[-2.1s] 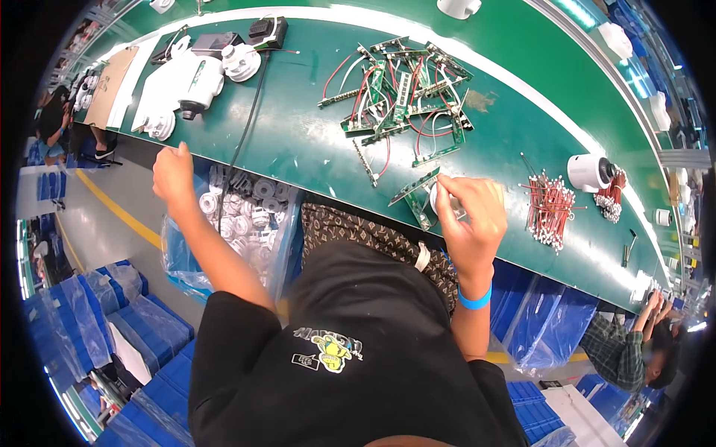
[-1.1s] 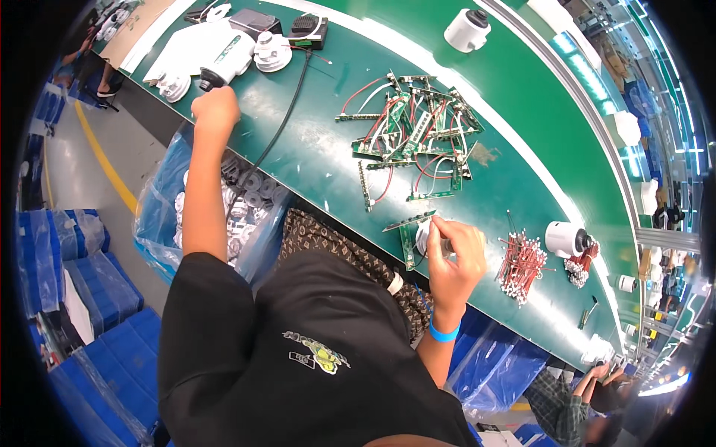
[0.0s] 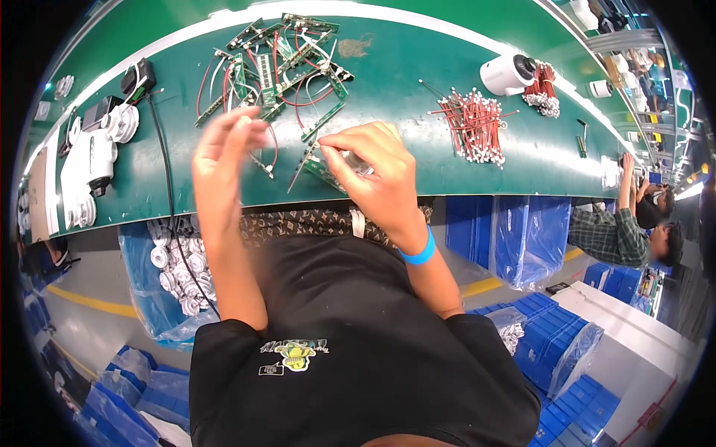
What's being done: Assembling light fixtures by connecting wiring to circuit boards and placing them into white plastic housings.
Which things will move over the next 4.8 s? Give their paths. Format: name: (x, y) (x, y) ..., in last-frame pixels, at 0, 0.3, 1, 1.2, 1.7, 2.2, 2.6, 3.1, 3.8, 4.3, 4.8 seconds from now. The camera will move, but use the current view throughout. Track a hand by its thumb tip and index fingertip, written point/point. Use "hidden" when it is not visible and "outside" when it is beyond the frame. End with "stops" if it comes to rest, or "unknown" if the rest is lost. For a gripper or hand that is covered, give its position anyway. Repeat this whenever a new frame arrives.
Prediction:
white round plastic housing with wires: (356, 163) (356, 163) (356, 163) (356, 163) (356, 163) (356, 163) (356, 163) (356, 163) (356, 163) (381, 164) outside
wired pair of green circuit boards: (310, 165) (310, 165) (322, 157) (318, 159) (324, 192) (344, 198) (351, 200) (362, 203) (363, 193) (381, 136) outside
left hand: (242, 118)/(255, 111) (130, 175)/(126, 186) (316, 160)/(315, 136) (290, 146)/(309, 135) (289, 153)/(318, 140) (302, 159)/(333, 145) (312, 161)/(339, 145) (331, 173)/(343, 149) (309, 180)/(316, 149) (375, 190)/(366, 107) outside
right hand: (328, 154)/(332, 147) (340, 160)/(337, 151) (336, 153)/(336, 137) (396, 161)/(416, 138) (415, 207)/(421, 194) (387, 175)/(388, 163) (362, 186)/(362, 177) (360, 183)/(366, 181) (358, 197)/(356, 181) (449, 171)/(412, 157) (403, 157)/(394, 154)

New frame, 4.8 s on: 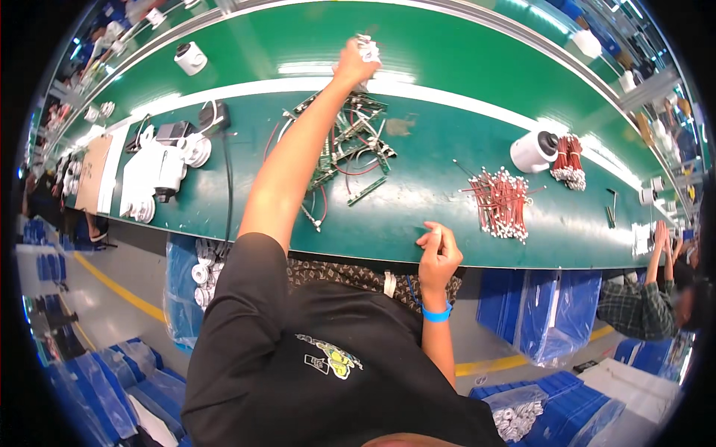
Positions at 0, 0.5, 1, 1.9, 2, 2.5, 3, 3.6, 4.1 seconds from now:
wired pair of green circuit boards: (360, 76) (382, 79) stops
white round plastic housing with wires: (195, 149) (198, 146) (198, 144) (385, 223) (385, 225) (388, 231) stops
wired pair of green circuit boards: (367, 191) (367, 191) (367, 191) (367, 191) (367, 191) (370, 191) (381, 165) (367, 242) (291, 269)
left hand: (379, 62)/(352, 35) (211, 156)/(174, 151) (209, 144)/(194, 137) (397, 245)/(366, 189) (396, 251)/(364, 190) (374, 257)/(363, 212) (337, 218)/(346, 204) (343, 201)/(374, 190) (264, 270)/(288, 247)
right hand: (435, 228)/(427, 224) (431, 228)/(426, 226) (427, 223)/(421, 223) (455, 160)/(460, 157) (456, 165)/(461, 163) (381, 190)/(382, 173) (405, 184)/(400, 171) (402, 261)/(395, 247) (366, 236)/(367, 228)

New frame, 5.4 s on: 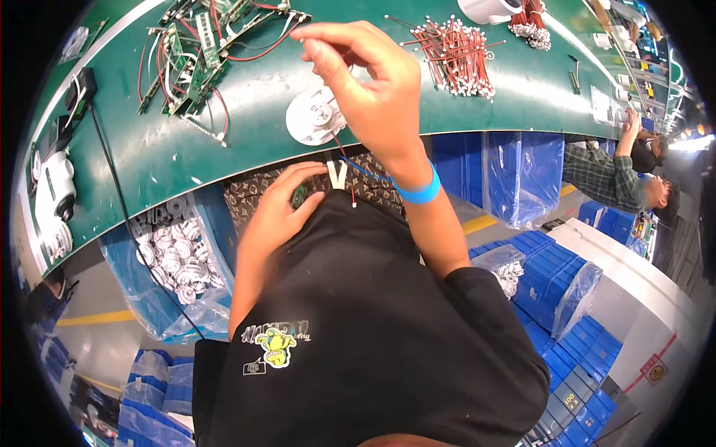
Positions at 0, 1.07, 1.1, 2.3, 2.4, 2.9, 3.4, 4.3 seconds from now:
wired pair of green circuit boards: (301, 196) (267, 183) (270, 180) (286, 187) (285, 187) (289, 177) (278, 175) (270, 169)
left hand: (320, 198)/(323, 170) (203, 148)/(232, 125) (211, 132)/(247, 115) (265, 133)/(309, 119) (267, 134)/(308, 121) (250, 125)/(310, 108) (246, 136)/(281, 102) (242, 131)/(271, 99)
right hand: (311, 47)/(303, 33) (307, 117)/(307, 105) (306, 122)/(308, 108) (305, 147)/(311, 135) (307, 146)/(311, 135) (313, 144)/(318, 131) (303, 138)/(301, 102) (367, 194)/(366, 153)

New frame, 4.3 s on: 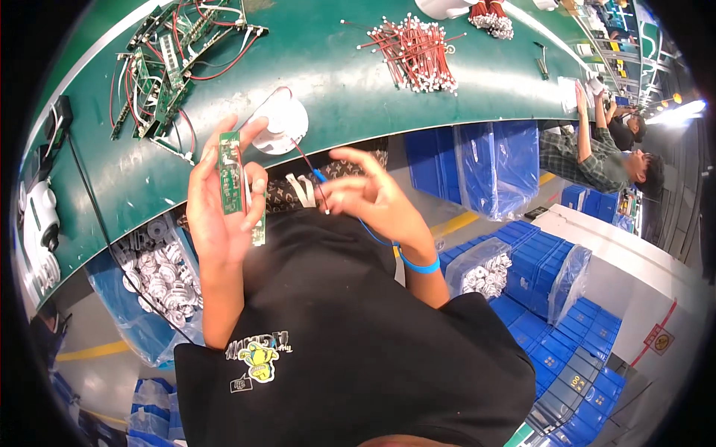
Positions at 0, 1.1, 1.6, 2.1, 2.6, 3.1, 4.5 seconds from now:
wired pair of green circuit boards: (237, 182) (249, 185) (249, 185) (251, 189) (252, 187) (254, 185) (249, 191)
left hand: (208, 147)/(235, 113) (212, 150)/(247, 116) (213, 151)/(250, 117) (221, 150)/(255, 121) (222, 147)/(257, 119) (209, 151)/(265, 120) (195, 155)/(245, 131)
right hand: (336, 198)/(332, 158) (296, 157)/(295, 143) (289, 176)/(281, 167) (287, 171)/(283, 160) (279, 165)/(278, 154) (283, 162)/(280, 158) (273, 165)/(275, 158)

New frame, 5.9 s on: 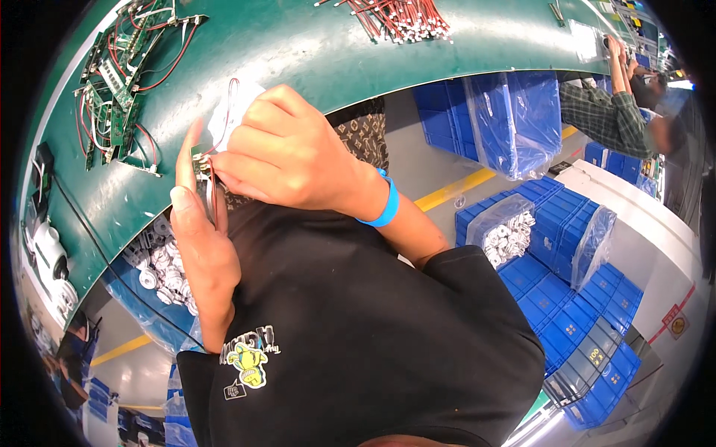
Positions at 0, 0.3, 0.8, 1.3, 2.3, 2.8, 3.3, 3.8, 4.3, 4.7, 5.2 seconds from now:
white round plastic housing with wires: (236, 112) (236, 112) (236, 112) (236, 112) (236, 112) (244, 126) hidden hidden hidden hidden hidden
wired pair of green circuit boards: (206, 184) (214, 182) (205, 184) (203, 188) (204, 172) (136, 14) hidden hidden hidden hidden hidden
left hand: (164, 179)/(204, 130) (158, 176)/(209, 135) (149, 180)/(197, 131) (162, 179)/(201, 126) (185, 165)/(197, 118) (270, 159)/(200, 90) unknown
right hand: (229, 167)/(228, 160) (237, 185)/(226, 175) (240, 178)/(227, 162) (242, 178)/(230, 162) (224, 162)/(223, 158) (314, 101)/(280, 74) (287, 68)/(283, 66) (291, 75)/(288, 73) (299, 71)/(293, 73) (282, 75)/(283, 77) (282, 72)/(279, 67)

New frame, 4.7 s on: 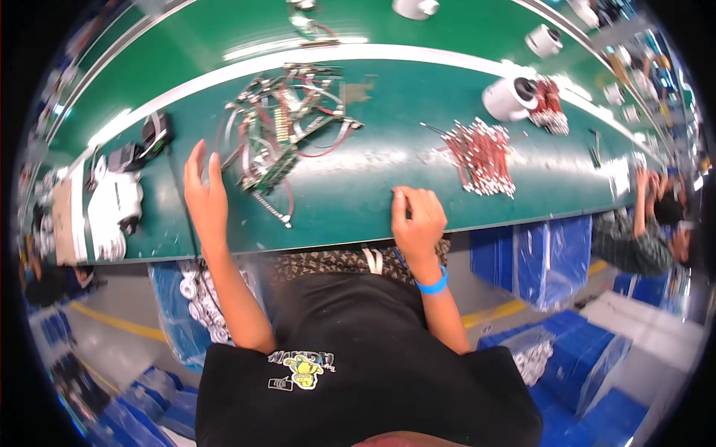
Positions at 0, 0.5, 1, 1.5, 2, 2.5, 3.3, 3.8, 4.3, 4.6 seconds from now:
white round plastic housing with wires: (109, 246) (109, 246) (109, 246) (109, 246) (109, 246) (109, 246) (109, 242) (95, 219) (362, 207) (366, 209)
left hand: (213, 156)/(203, 144) (232, 157)/(225, 146) (232, 175)/(232, 159) (271, 174)/(263, 160) (211, 194)/(217, 189) (134, 195)/(109, 208) (114, 236)/(108, 255) (113, 194)/(90, 208) (375, 225)/(341, 178) (366, 231)/(340, 178)
right hand: (400, 193)/(400, 195) (403, 193)/(401, 188) (457, 151)/(461, 149) (456, 151)/(463, 147) (474, 153)/(479, 147) (447, 149)/(449, 139) (462, 147)/(461, 134) (495, 201)/(495, 192) (398, 241)/(387, 231) (412, 225)/(409, 219)

